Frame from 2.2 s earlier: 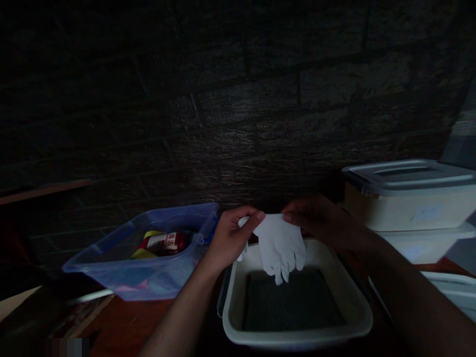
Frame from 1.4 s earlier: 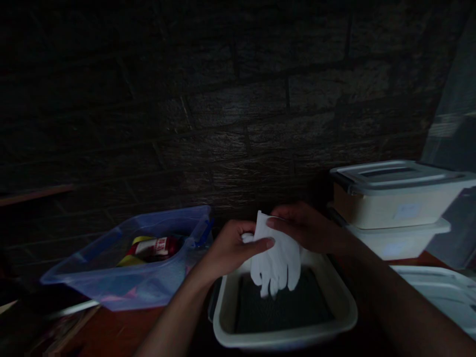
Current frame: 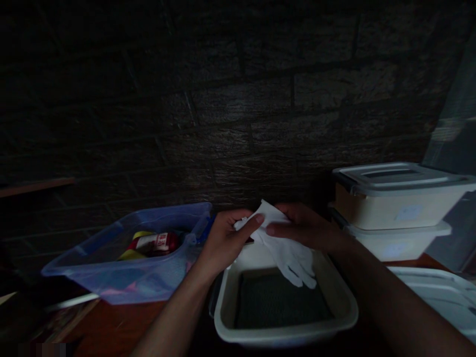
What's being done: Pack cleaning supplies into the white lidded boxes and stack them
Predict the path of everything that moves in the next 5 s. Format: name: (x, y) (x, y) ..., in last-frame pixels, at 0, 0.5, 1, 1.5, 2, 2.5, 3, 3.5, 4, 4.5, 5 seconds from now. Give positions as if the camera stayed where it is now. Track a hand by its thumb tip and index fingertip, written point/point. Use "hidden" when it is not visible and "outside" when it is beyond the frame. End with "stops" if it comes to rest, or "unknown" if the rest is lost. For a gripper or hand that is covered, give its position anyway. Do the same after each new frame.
white glove: (284, 248) (275, 240) (250, 219) (265, 226) (311, 255) (313, 245) (320, 251) (316, 255) (313, 258) (311, 255) (304, 244)
white glove: (241, 226) (233, 223) (213, 240) (252, 245) (247, 234) (262, 226) (261, 221) (263, 250) (279, 250) (269, 249) (263, 243)
left hand: (265, 219)/(266, 228) (257, 212)/(260, 219) (228, 197)/(230, 199) (267, 222)/(267, 230) (246, 211)/(254, 197) (255, 213)/(270, 217) (259, 212)/(265, 221) (271, 237)/(274, 243) (282, 242)/(281, 228) (272, 228)/(269, 234) (257, 208)/(255, 219)
right hand: (266, 233)/(263, 230) (266, 242)/(267, 251) (272, 260)/(286, 267) (271, 249)/(258, 220) (271, 219)/(263, 214) (282, 207)/(282, 213) (285, 210)/(286, 211) (272, 227)/(271, 230) (273, 222)/(275, 227) (274, 225)/(275, 229) (276, 211)/(276, 214)

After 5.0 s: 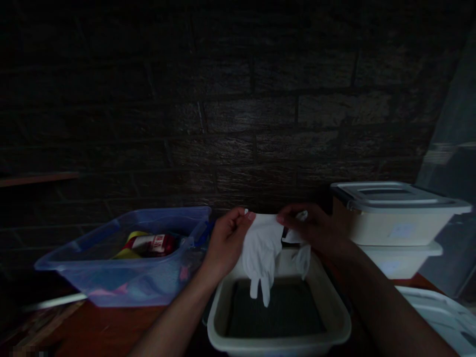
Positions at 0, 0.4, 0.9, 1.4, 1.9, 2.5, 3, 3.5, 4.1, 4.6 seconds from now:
white glove: (301, 254) (298, 259) (305, 253) (308, 244) (307, 263) (303, 265) (300, 277) (292, 243) (281, 249) (282, 265)
white glove: (262, 250) (270, 259) (277, 248) (283, 238) (271, 276) (258, 247) (254, 250) (244, 237) (249, 239) (247, 242)
left hand: (258, 215)/(256, 226) (277, 234)/(279, 233) (288, 267)/(283, 281) (278, 300)/(284, 288) (281, 248)/(282, 257) (263, 221)/(267, 221) (250, 211)/(253, 211) (245, 210)/(248, 211) (247, 211)/(251, 208) (242, 208)/(249, 206)
right hand: (276, 220)/(275, 222) (271, 225)/(270, 233) (286, 205)/(284, 215) (291, 204)/(289, 214) (271, 236)/(268, 236) (264, 236)/(261, 231) (265, 269)/(269, 266) (286, 216)/(286, 212) (280, 214)/(275, 212) (282, 243)/(277, 240)

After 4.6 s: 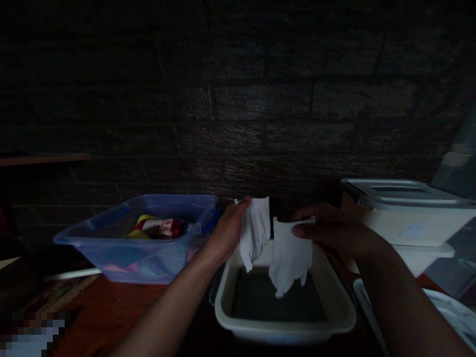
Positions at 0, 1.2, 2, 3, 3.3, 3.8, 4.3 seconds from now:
white glove: (290, 254) (279, 244) (260, 234) (260, 222) (257, 220) (273, 231) (277, 241)
white glove: (254, 230) (265, 247) (255, 238) (256, 226) (254, 223) (269, 235) (273, 245)
left hand: (251, 196)/(257, 195) (278, 216)/(282, 224) (255, 195)/(257, 193) (248, 191)/(249, 187) (249, 192)/(249, 187) (275, 209)/(270, 204) (274, 210)/(270, 219)
right hand: (291, 232)/(285, 230) (279, 216)/(280, 219) (273, 225)/(274, 233) (278, 213)/(281, 222) (275, 216)/(271, 212) (282, 204)/(278, 213) (272, 233)/(272, 232)

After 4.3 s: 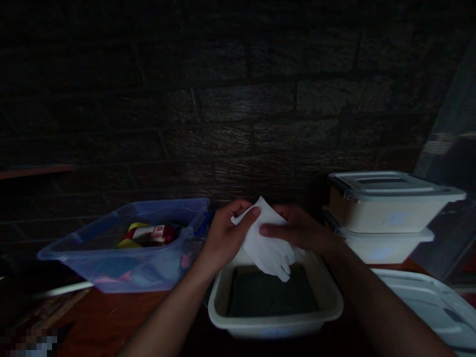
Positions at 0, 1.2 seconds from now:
white glove: (266, 240) (269, 267)
white glove: (263, 244) (264, 272)
left hand: (261, 210)/(259, 218) (250, 251)/(245, 254)
right hand: (261, 233)/(262, 232) (286, 269)/(289, 263)

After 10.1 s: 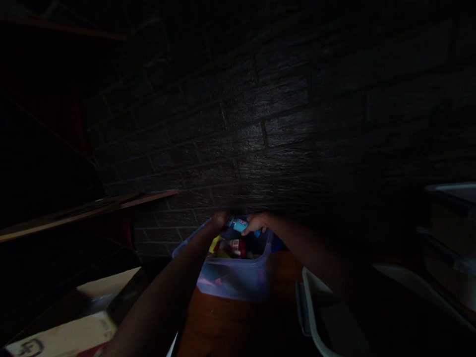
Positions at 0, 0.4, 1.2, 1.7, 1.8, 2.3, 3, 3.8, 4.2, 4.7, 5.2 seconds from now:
small bottle with blue label and cap: (239, 225) (248, 198) (357, 221) (354, 235) (352, 237) (364, 256) (349, 251) (349, 253) (348, 252) (346, 252) (344, 250)
right hand: (243, 232)/(246, 229) (261, 190)/(262, 190) (365, 233)/(347, 219) (366, 269)/(339, 230) (362, 271)/(338, 241) (371, 289)/(351, 267) (364, 289)/(344, 265) (371, 292)/(345, 277) (366, 296)/(345, 272) (369, 298)/(344, 274) (366, 294)/(340, 267)

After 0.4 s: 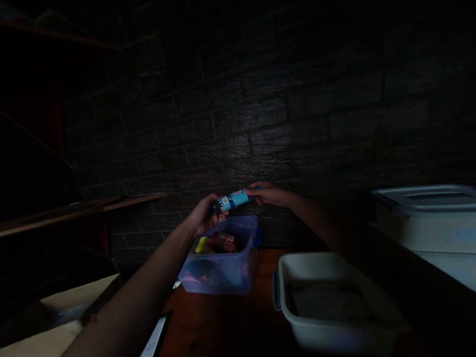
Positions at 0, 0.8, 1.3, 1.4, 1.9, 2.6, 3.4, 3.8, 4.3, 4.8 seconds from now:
small bottle with blue label and cap: (234, 200) (317, 218) (316, 229) (315, 231) (321, 243) (312, 241) stops
left hand: (228, 199)/(237, 202) (324, 224)/(323, 217) (314, 223)/(316, 218) (310, 221)/(312, 216) (320, 226)/(317, 214) (307, 217)/(305, 212) (309, 218)/(304, 210) (310, 218)/(303, 210) (308, 217)/(303, 210) (306, 217)/(301, 209)
right hand: (245, 194)/(247, 194) (322, 226)/(312, 216) (321, 253)/(307, 226) (319, 255)/(306, 235) (323, 267)/(313, 254) (320, 269)/(309, 254) (324, 269)/(309, 262) (321, 274)/(310, 259) (323, 275)/(309, 261) (321, 272)/(306, 256)

